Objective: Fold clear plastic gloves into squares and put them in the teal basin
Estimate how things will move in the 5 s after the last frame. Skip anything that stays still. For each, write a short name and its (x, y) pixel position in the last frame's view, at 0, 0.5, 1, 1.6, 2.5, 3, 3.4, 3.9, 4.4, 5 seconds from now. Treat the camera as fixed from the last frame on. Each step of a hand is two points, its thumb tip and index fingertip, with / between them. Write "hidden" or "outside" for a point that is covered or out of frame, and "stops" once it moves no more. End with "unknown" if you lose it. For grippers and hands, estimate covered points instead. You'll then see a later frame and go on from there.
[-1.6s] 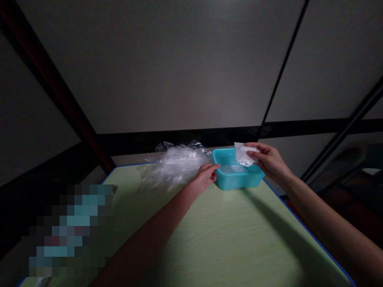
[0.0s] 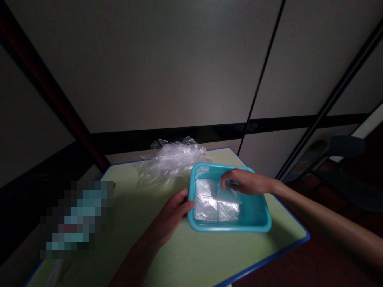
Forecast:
folded clear plastic glove: (228, 192) (225, 195) (224, 195) (222, 195) (226, 180) hidden hidden hidden hidden hidden
teal plastic basin: (229, 199) (227, 198) (225, 198) (226, 200) (228, 181) (227, 161) (228, 162) stops
left hand: (199, 201)/(202, 193) (199, 202)/(201, 197) (197, 202)/(198, 198) (195, 203)/(200, 198) (202, 183)/(200, 182) (210, 154)/(212, 155) unknown
right hand: (233, 186)/(225, 192) (228, 185)/(222, 186) (226, 188)/(222, 189) (225, 201)/(217, 189) (241, 164)/(239, 160) (243, 155)/(244, 151) (243, 157)/(244, 153) (239, 157)/(240, 148) (181, 195)/(184, 180) (182, 196)/(178, 190)

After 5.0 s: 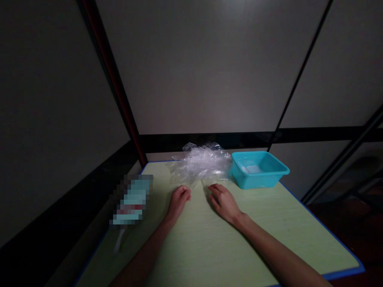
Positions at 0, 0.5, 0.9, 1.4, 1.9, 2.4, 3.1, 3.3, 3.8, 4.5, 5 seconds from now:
unfolded clear plastic glove: (209, 186) (211, 193) (209, 197) (207, 210) (208, 214) (201, 214) (205, 214) (204, 215) (204, 214) stops
left hand: (192, 191)/(189, 196) (193, 194)/(195, 192) (196, 198)/(200, 192) (196, 201)/(203, 195) (200, 210)/(205, 202) (197, 207)/(200, 204) (197, 205)/(199, 205) (197, 204)/(198, 206) (197, 202)/(198, 205) stops
right hand: (211, 196)/(207, 190) (206, 206)/(204, 200) (207, 212)/(202, 197) (207, 222)/(199, 218) (213, 198)/(210, 199) (209, 197)/(208, 199) stops

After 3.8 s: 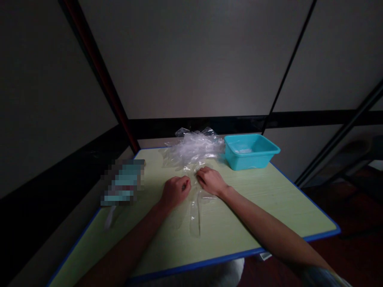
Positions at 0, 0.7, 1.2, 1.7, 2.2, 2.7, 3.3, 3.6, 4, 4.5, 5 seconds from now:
unfolded clear plastic glove: (196, 194) (197, 191) (198, 192) (197, 196) (197, 203) (201, 207) (204, 204) (205, 203) (200, 204) stops
left hand: (188, 182)/(189, 186) (190, 181)/(191, 184) (190, 181)/(191, 184) (190, 181)/(191, 185) (191, 185)/(192, 188) (191, 189)/(192, 194) (198, 205)/(206, 186) (198, 203)/(203, 184) (197, 199)/(199, 181) stops
right hand: (198, 178)/(199, 179) (200, 178)/(200, 178) (200, 179)/(199, 179) (203, 180)/(200, 178) (204, 188)/(199, 184) (214, 182)/(205, 175) (217, 178)/(216, 171) (221, 176)/(214, 172) (209, 191)/(208, 196) (228, 212)/(221, 201) (222, 208)/(220, 205)

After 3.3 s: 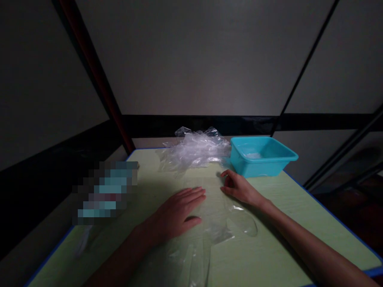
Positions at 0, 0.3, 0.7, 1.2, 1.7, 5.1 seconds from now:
unfolded clear plastic glove: (206, 219) (207, 219) (202, 220) (201, 219) (200, 220) (207, 227)
left hand: (199, 221)/(209, 197) (199, 218)/(206, 194) (198, 213)/(200, 190) (198, 212)/(200, 190) (198, 211)/(200, 190) (200, 229)/(207, 212)
right hand: (222, 187)/(220, 179) (227, 184)/(219, 180) (213, 206)/(212, 212) (237, 234)/(228, 218) (229, 228)/(226, 223) (216, 193)/(207, 190)

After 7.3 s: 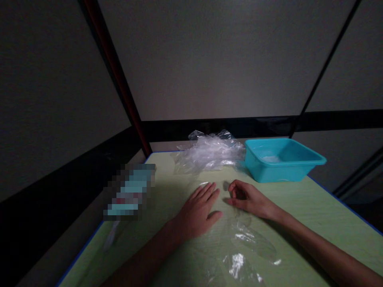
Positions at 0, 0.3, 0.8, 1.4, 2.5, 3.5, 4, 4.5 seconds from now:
unfolded clear plastic glove: (227, 235) (229, 234) (235, 232) (233, 235) (226, 232) (228, 231) stops
left hand: (220, 215)/(221, 192) (220, 215)/(221, 191) (226, 219)/(218, 196) (221, 209)/(217, 189) (199, 206)/(195, 188) unknown
right hand: (228, 201)/(229, 195) (236, 200)/(231, 186) (257, 186)/(250, 180) (220, 203)/(217, 185) (227, 201)/(220, 183) (231, 195)/(224, 180) unknown

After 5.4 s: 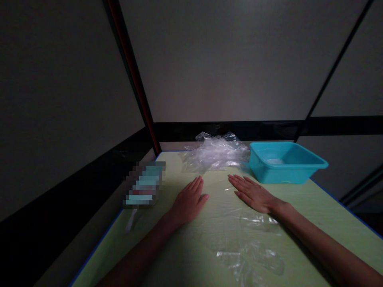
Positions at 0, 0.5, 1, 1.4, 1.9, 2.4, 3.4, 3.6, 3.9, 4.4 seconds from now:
left hand: (206, 196)/(203, 182) (204, 195)/(199, 181) (199, 196)/(193, 180) (237, 196)/(230, 179) (237, 199)/(229, 180) (218, 200)/(215, 182) (212, 203)/(208, 184) stops
right hand: (236, 193)/(228, 179) (234, 188)/(226, 177) (234, 188)/(226, 177) (234, 188)/(225, 177) (234, 189)/(226, 176) (234, 189)/(226, 176) (222, 197)/(213, 179) (216, 205)/(209, 187) unknown

